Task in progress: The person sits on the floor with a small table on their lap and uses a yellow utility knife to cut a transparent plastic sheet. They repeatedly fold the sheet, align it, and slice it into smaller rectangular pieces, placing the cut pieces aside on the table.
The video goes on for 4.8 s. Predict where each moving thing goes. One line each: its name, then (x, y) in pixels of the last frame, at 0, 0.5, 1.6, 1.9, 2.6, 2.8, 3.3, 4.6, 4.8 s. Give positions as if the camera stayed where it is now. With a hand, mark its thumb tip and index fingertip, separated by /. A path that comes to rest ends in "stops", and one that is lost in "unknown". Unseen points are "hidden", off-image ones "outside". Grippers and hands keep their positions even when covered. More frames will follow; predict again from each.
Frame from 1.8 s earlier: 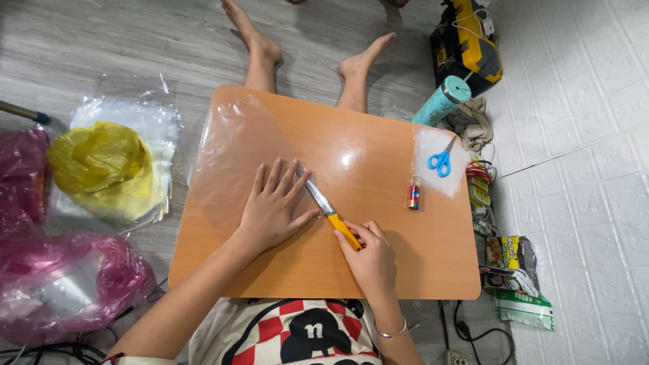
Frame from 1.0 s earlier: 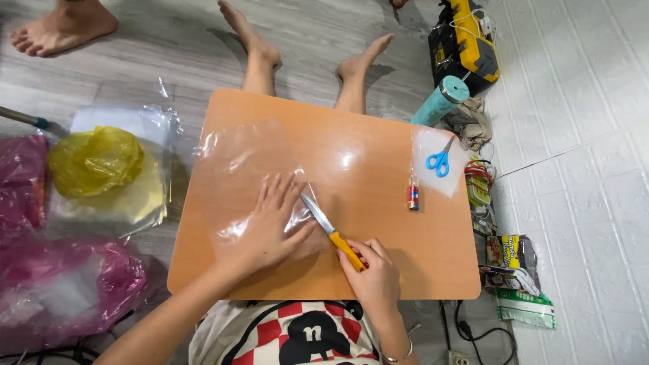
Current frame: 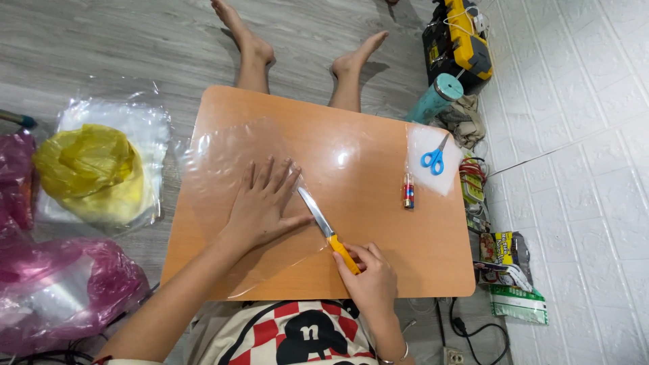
yellow-handled knife: (329, 232) (329, 228) (326, 222) (330, 226) (323, 213) (326, 218) (322, 229) (327, 226) (330, 228)
transparent plastic sheet: (253, 203) (255, 202) (253, 202) (253, 203) (255, 204) (255, 204) (255, 216) stops
right hand: (336, 256)/(346, 249) (337, 254)/(348, 246) (332, 245)/(341, 235) (337, 251)/(346, 241) (328, 238)/(338, 227) (333, 243)/(340, 232) (329, 254)/(338, 242) (334, 253)/(342, 240) (337, 253)/(346, 242)

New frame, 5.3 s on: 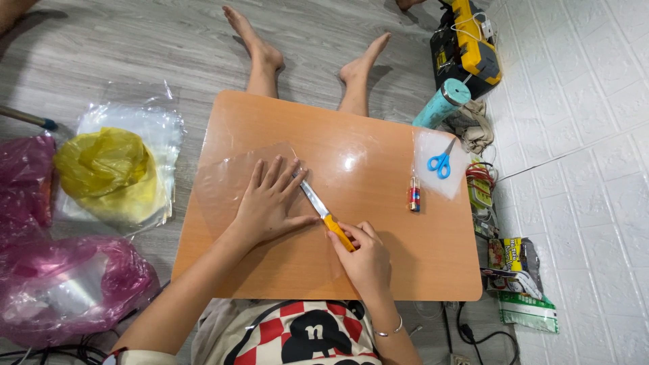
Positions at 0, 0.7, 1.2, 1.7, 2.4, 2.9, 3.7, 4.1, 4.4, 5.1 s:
yellow-handled knife: (324, 213) (325, 212) (326, 211) (321, 205) (320, 206) (324, 208) (321, 197) (322, 197) (311, 181) (324, 160)
left hand: (319, 222)/(306, 169) (318, 225)/(306, 172) (319, 223)/(306, 169) (306, 196)/(296, 149) (313, 207)/(301, 158) (313, 206)/(301, 157) (314, 205)/(298, 156) (314, 206)/(299, 156) (315, 206)/(297, 155) (307, 198)/(298, 145)
right hand: (330, 237)/(340, 227) (328, 233)/(338, 223) (330, 233)/(339, 223) (325, 229)/(335, 220) (323, 230)/(333, 221) (329, 232)/(338, 222) (327, 221)/(334, 212) (326, 219)/(334, 210) (318, 203)/(325, 195) (328, 183)/(337, 175)

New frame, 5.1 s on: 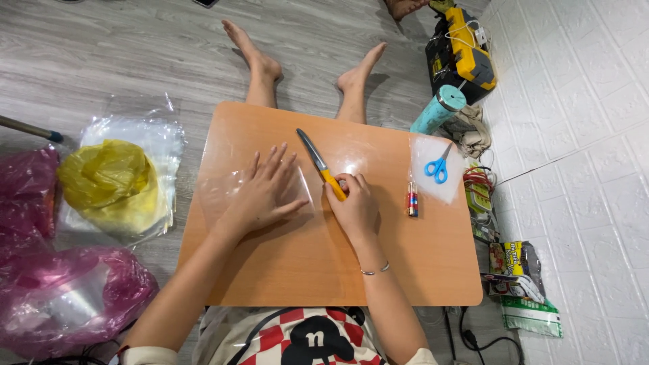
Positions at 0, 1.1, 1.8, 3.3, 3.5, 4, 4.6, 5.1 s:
yellow-handled knife: (321, 166) (356, 157) (401, 142) (398, 264) (400, 267) (382, 284) (411, 262) (389, 264)
transparent plastic sheet: (266, 223) (259, 221) (271, 190) (286, 225) (286, 213) (287, 205) (257, 215) (261, 215)
left hand: (306, 204)/(295, 152) (252, 179)/(240, 160) (318, 232)/(338, 212) (267, 326)/(282, 300) (271, 272)/(276, 260) (290, 248)/(292, 238) (310, 242)/(292, 209) (315, 230)/(306, 224)
right hand: (326, 188)/(335, 181) (362, 174)/(368, 172) (397, 167)/(405, 162) (417, 286)/(419, 273) (416, 288)/(420, 274) (403, 302)/(403, 289) (424, 286)/(430, 273) (404, 283)/(407, 272)

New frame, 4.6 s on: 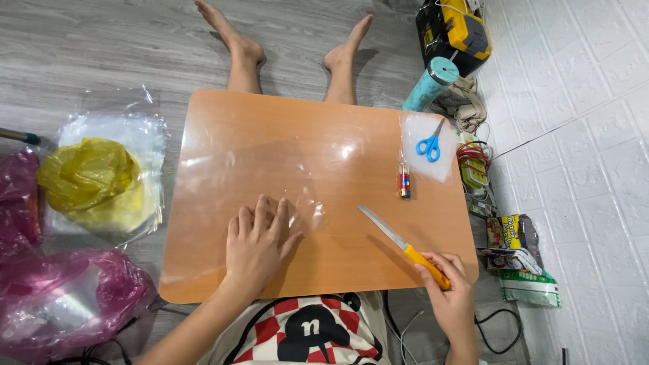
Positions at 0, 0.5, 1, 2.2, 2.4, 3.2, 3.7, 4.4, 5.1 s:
yellow-handled knife: (405, 246) (383, 249) (374, 252) (354, 233) (353, 234) (351, 236) (350, 234) (333, 225) (336, 224)
left hand: (299, 232)/(279, 200) (305, 219)/(295, 214) (303, 215)/(297, 211) (320, 228)/(308, 181) (320, 228)/(308, 180) (320, 227)/(307, 179) stops
right hand: (418, 270)/(424, 256) (398, 268)/(401, 256) (390, 272)/(394, 257) (364, 254)/(374, 244) (363, 255)/(374, 246) (361, 257)/(371, 249) (359, 257)/(369, 246) (338, 250)/(349, 242) (342, 247)/(354, 238)

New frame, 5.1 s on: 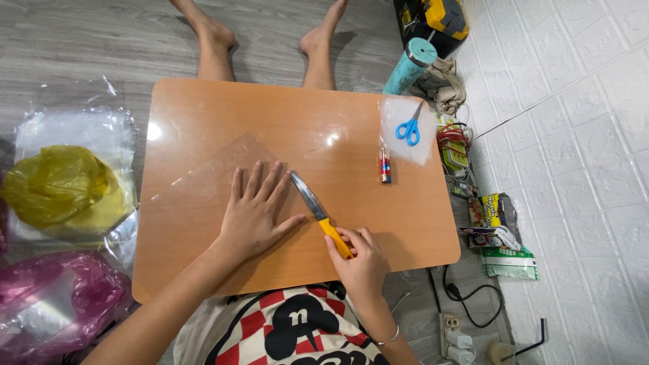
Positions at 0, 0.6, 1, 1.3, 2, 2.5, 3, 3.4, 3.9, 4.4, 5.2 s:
yellow-handled knife: (321, 217) (350, 217) (367, 207) (369, 214) (321, 236) (329, 236) (338, 231) (339, 232) (344, 237) (345, 234) (332, 224)
transparent plastic sheet: (221, 200) (238, 171) (236, 158) (234, 160) (234, 176) (231, 185) stops
left hand: (305, 221)/(284, 171) (287, 232)/(305, 189) (297, 216)/(293, 179) (282, 209)/(293, 186) (237, 217)/(263, 215) (308, 207)/(303, 170) (315, 217)/(298, 171) stops
right hand: (328, 240)/(340, 231) (357, 238)/(369, 232) (375, 223)/(384, 218) (378, 230)/(384, 222) (337, 254)/(343, 239) (338, 254)/(346, 242) (346, 253)/(356, 241) (346, 255)/(357, 244) (352, 260)/(361, 249) (352, 256)/(363, 246) (338, 246)/(348, 234)

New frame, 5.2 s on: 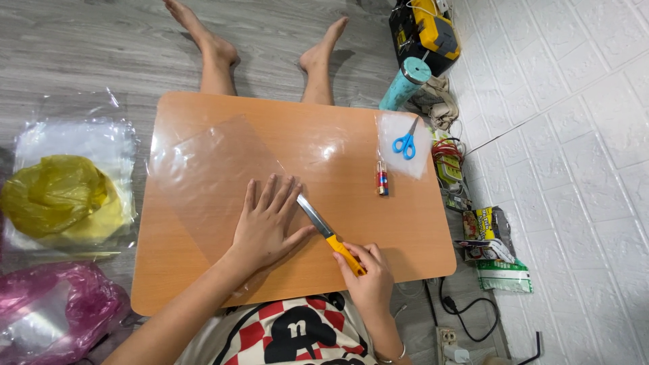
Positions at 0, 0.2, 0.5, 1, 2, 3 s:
left hand: (315, 230)/(296, 184) (316, 233)/(296, 184) (315, 232)/(297, 184) (315, 231)/(297, 184) (307, 219)/(283, 162) (306, 219)/(286, 163)

